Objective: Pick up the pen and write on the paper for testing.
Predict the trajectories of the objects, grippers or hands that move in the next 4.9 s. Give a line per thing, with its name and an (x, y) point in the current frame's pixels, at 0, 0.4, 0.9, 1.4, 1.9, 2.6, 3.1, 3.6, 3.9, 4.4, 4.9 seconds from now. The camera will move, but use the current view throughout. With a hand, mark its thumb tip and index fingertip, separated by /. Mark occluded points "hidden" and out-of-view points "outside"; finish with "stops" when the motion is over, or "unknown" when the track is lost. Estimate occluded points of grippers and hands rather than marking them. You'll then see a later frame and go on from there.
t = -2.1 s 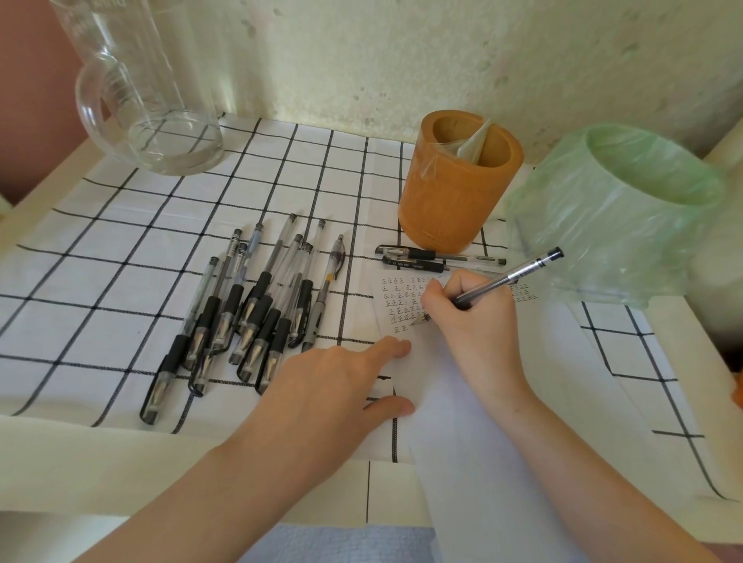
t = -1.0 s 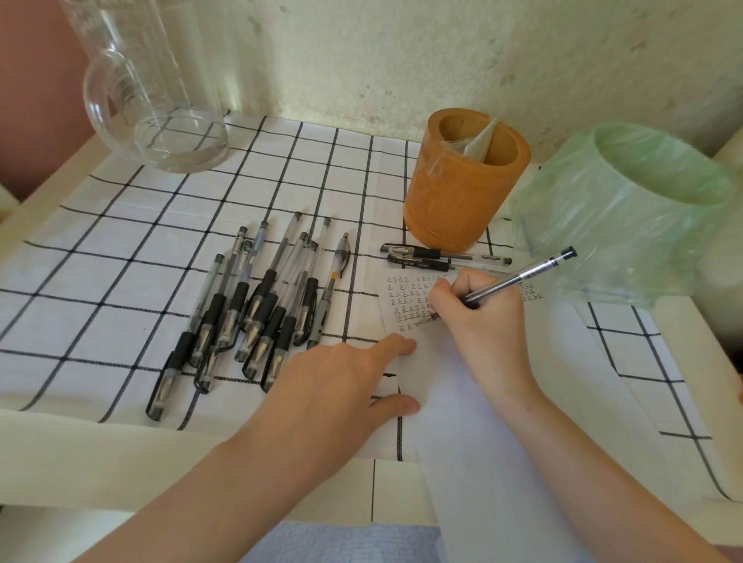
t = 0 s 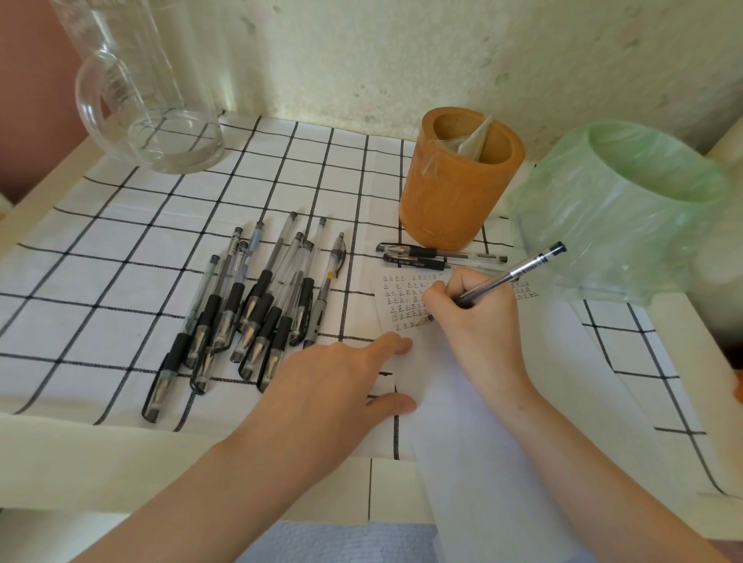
black gel pen: (490, 286) (525, 275) (491, 290) (480, 292) (444, 284) (475, 254) (447, 251) stops
gray retractable pen: (325, 288) (325, 288) (325, 288) (325, 288) (325, 288) (325, 288) (341, 281) (349, 274) (413, 282) (496, 293) (497, 263)
left hand: (423, 384)/(422, 322) (424, 369)/(416, 307) (395, 319)/(392, 246) (405, 325)/(400, 245) (392, 312)/(383, 342) (347, 311)/(308, 298) (334, 303)/(307, 304) (323, 289)/(310, 293) (379, 322)/(371, 326) (415, 359)/(440, 310) (436, 400)/(444, 318)
right hand: (431, 287)/(455, 314) (452, 249)/(458, 285) (432, 267)/(469, 303) (422, 271)/(454, 303) (420, 285)/(397, 296) (461, 246)/(437, 266) (447, 258)/(418, 265) (383, 290)/(361, 310) (413, 251)/(376, 270) (537, 221)/(535, 274) (502, 232)/(434, 239)

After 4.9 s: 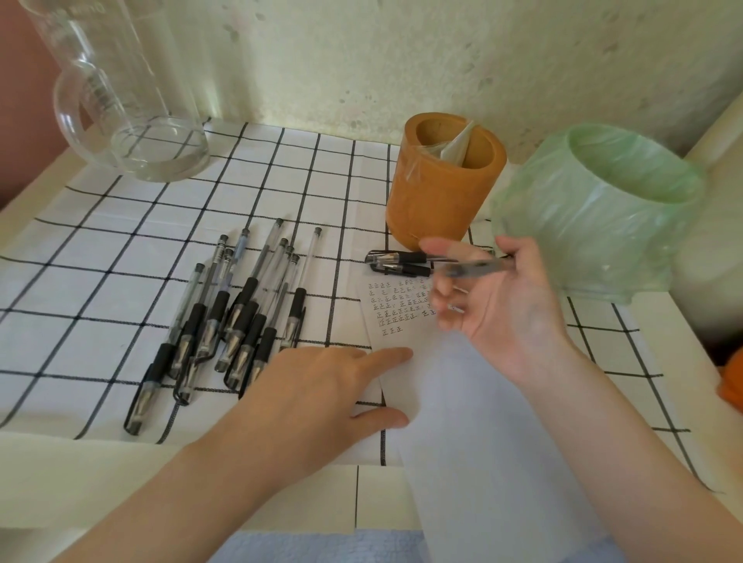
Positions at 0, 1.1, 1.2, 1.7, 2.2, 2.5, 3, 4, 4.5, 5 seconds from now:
gray retractable pen: (476, 268) (483, 283) (482, 283) (479, 281) (478, 282) (480, 282) (477, 283) (480, 280) (523, 262) (490, 282)
right hand: (485, 236)/(417, 244) (420, 282)/(439, 315) (417, 283)/(435, 317) (419, 283)/(439, 315) (415, 289)/(431, 317) (419, 286)/(436, 315) (415, 286)/(427, 318) (420, 289)/(442, 316) (474, 241)/(456, 235) (541, 191)/(500, 242)

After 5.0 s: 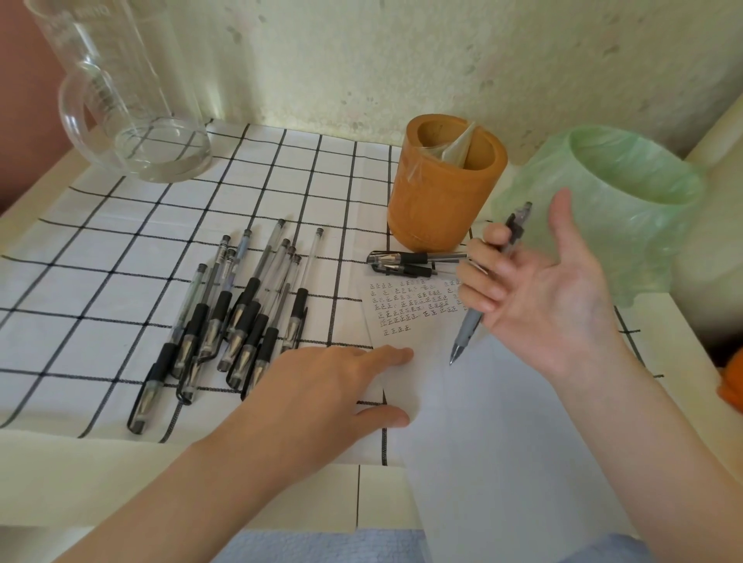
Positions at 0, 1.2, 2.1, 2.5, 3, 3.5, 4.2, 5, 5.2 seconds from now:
gray retractable pen: (491, 282) (429, 270) hidden hidden hidden (459, 336) (438, 282) (412, 303) (412, 303)
clear pen with black grip: (303, 289) (318, 294) (432, 306) (437, 306) (450, 301) (478, 312) (447, 289) (483, 287) (487, 291)
left hand: (418, 400)/(426, 326) (306, 315)/(282, 322) (408, 319)/(412, 347) (409, 320)/(429, 354) (422, 322)/(442, 342) (446, 437)/(445, 358) (435, 434)/(440, 352) (439, 437)/(430, 328) (438, 436)/(430, 329)
right hand: (541, 192)/(501, 243) (466, 243)/(433, 268) (409, 283)/(407, 310) (412, 284)/(418, 313) (424, 282)/(427, 310) (454, 346)/(444, 337) (428, 291)/(420, 284) (420, 291)/(446, 297) (428, 280)/(431, 287)

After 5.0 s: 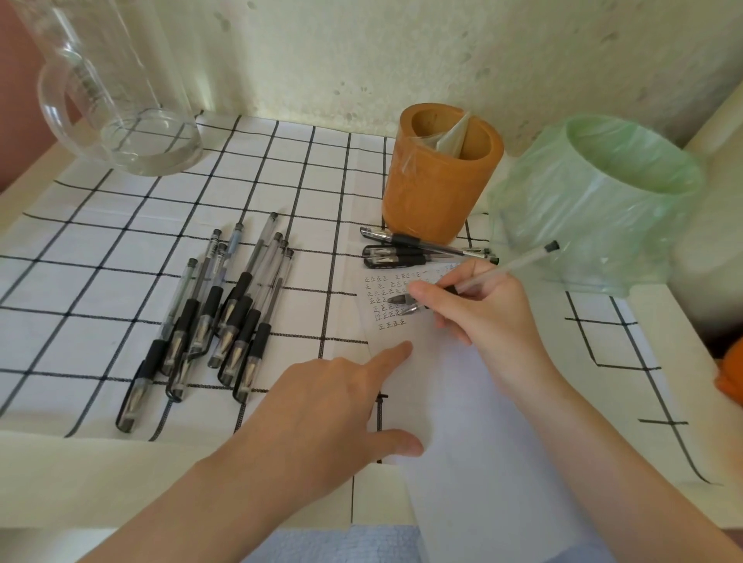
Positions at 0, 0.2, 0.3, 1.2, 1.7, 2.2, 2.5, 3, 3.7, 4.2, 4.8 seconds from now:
clear pen with black grip: (479, 280) (484, 284) (490, 279) (482, 275) (486, 273) (483, 274) (483, 274) (482, 274) (482, 272) (530, 269) (490, 285)
left hand: (434, 433)/(425, 322) (434, 431)/(425, 323) (433, 431)/(423, 324) (433, 432)/(423, 323) (430, 430)/(424, 324) (431, 430)/(424, 323) (432, 430)/(423, 324) (434, 430)/(424, 323) (432, 430)/(422, 325) (369, 320)/(399, 267) (402, 337)/(405, 232)
right hand: (415, 285)/(441, 291) (424, 273)/(426, 281) (421, 264)/(421, 295) (417, 275)/(428, 309) (419, 276)/(430, 309) (415, 279)/(432, 311) (418, 281)/(435, 311) (415, 282)/(433, 312) (420, 285)/(443, 309) (477, 240)/(465, 272) (438, 272)/(466, 296)

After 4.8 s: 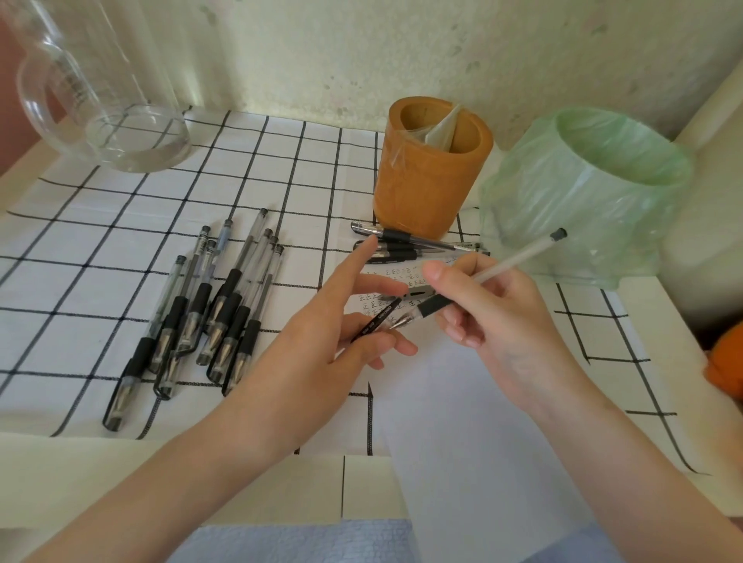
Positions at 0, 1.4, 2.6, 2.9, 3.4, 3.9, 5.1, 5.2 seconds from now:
clear pen with black grip: (478, 279) (491, 254) (578, 143) stops
black gel pen: (254, 320) (254, 320) (254, 320) (276, 309) (319, 287) (404, 285) (509, 257) (496, 267)
left hand: (391, 331)/(392, 226) (447, 289)/(426, 333) (396, 298)/(395, 282) (287, 335)/(277, 307) (319, 306)/(328, 267) (387, 303)/(397, 315) (438, 390)/(429, 319) (442, 400)/(434, 312)
right hand: (426, 266)/(454, 290) (479, 248)/(456, 269) (398, 309)/(406, 336) (388, 306)/(397, 330) (375, 289)/(377, 310) (433, 234)/(404, 264) (445, 255)/(445, 261) (420, 272)/(446, 274)

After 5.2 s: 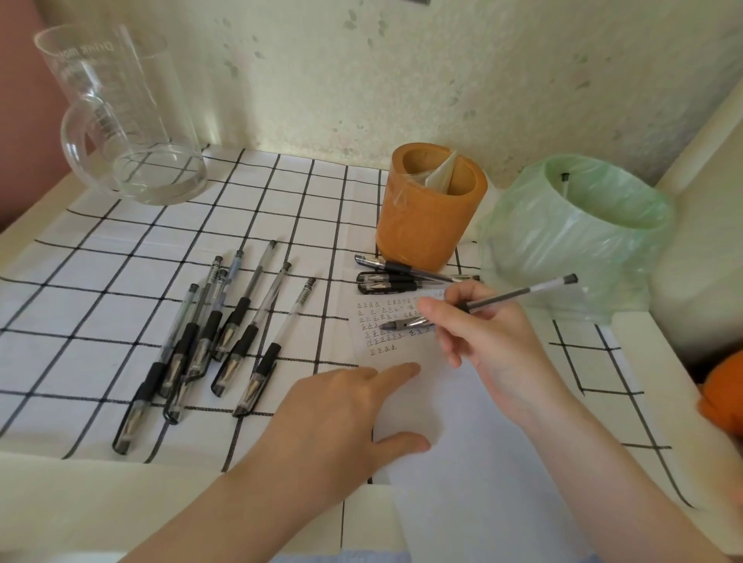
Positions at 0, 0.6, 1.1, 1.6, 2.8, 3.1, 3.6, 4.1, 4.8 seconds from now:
black gel pen: (490, 302) (475, 298) (471, 300) (473, 300) (468, 301) (468, 301) (468, 299) (507, 307) (444, 326)
left hand: (440, 429)/(433, 342) (438, 426)/(427, 331) (438, 425)/(429, 334) (437, 425)/(429, 334) (441, 424)/(429, 336) (439, 424)/(428, 337) (440, 422)/(428, 336) (392, 354)/(412, 305) (413, 369)/(409, 270)
right hand: (420, 304)/(444, 306) (413, 294)/(430, 332) (413, 299)/(428, 333) (417, 300)/(437, 332) (414, 305)/(434, 336) (413, 306)/(427, 336) (416, 307)/(439, 334) (455, 283)/(447, 307) (411, 320)/(416, 339)

